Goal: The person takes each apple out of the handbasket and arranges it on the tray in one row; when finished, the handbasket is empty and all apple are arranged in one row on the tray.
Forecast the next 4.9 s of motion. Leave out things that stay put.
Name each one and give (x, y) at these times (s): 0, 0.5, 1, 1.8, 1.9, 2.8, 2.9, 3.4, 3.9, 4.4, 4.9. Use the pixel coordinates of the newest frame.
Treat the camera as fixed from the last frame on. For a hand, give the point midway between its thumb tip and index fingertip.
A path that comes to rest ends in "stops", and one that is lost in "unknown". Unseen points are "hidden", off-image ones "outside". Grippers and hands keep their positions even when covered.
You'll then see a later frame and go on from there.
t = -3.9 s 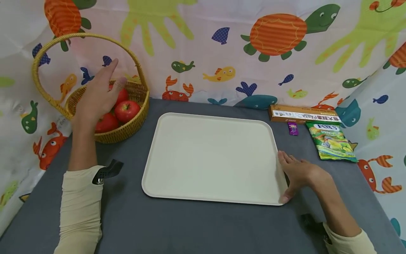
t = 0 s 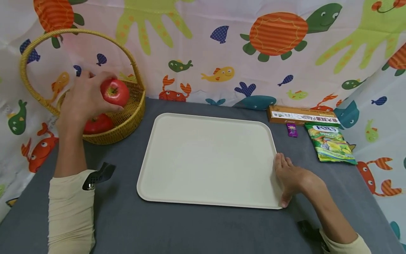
red apple: (115, 93) (136, 93) (172, 98) (239, 115) (244, 116) (262, 124) stops
left hand: (122, 90) (144, 93) (177, 99) (243, 117) (248, 118) (265, 123) (265, 123) (265, 125) (262, 127) (256, 123) (230, 117)

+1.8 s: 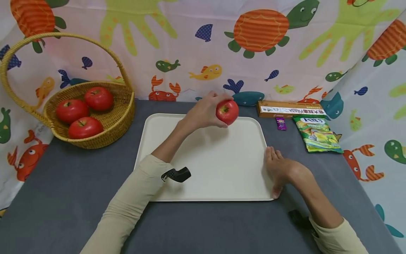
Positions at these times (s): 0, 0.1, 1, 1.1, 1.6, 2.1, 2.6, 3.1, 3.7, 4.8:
red apple: (227, 111) (232, 113) (251, 120) stops
left hand: (231, 113) (237, 115) (254, 118) (254, 119) (254, 121) (251, 122) (244, 119) (219, 114) (138, 84) (89, 123)

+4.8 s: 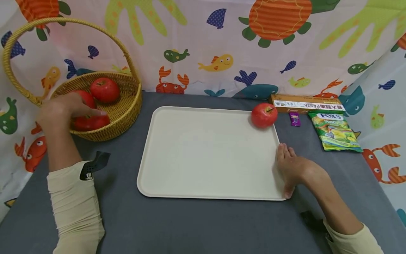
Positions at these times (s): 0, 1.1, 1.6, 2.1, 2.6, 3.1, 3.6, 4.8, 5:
red apple: (91, 121) hidden (96, 111) (95, 82) (113, 72) (142, 73) (178, 81) (231, 109) (231, 112)

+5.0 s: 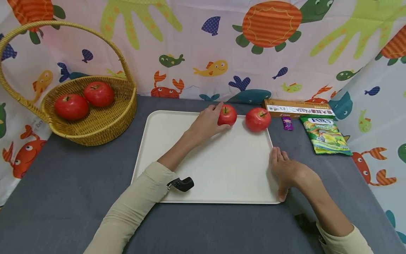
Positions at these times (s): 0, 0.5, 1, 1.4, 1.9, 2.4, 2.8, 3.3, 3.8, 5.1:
red apple: (71, 107) (71, 107) (71, 107) (71, 107) (71, 107) (71, 107) (71, 107) (71, 107) (76, 110) (86, 98)
left hand: (227, 115) (226, 116) (225, 115) (220, 109) (194, 88) (146, 71) (93, 73) (73, 88) (81, 96) (96, 99)

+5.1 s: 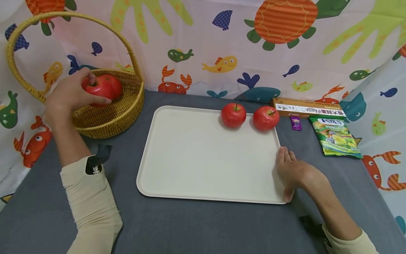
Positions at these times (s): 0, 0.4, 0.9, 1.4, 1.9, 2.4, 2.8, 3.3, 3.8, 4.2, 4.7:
red apple: (98, 90) (111, 86) (126, 82) (162, 78) (187, 85) (199, 99) (202, 110) stops
left hand: (104, 92) (116, 90) (131, 86) (168, 83) (193, 92) (204, 105) (205, 115) (208, 114) stops

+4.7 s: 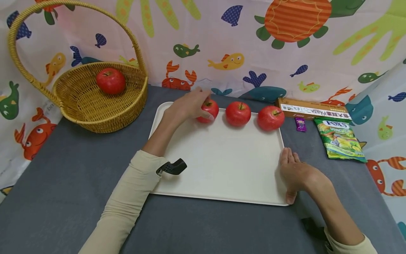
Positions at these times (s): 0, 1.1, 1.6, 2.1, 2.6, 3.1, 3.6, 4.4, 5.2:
red apple: (111, 81) (111, 81) (111, 81) (111, 81) (114, 81) (118, 84) (118, 89) (131, 82) hidden
left hand: (213, 110) (181, 83) (148, 73) (116, 68) (117, 79) (117, 81) (110, 81) (125, 70) unknown

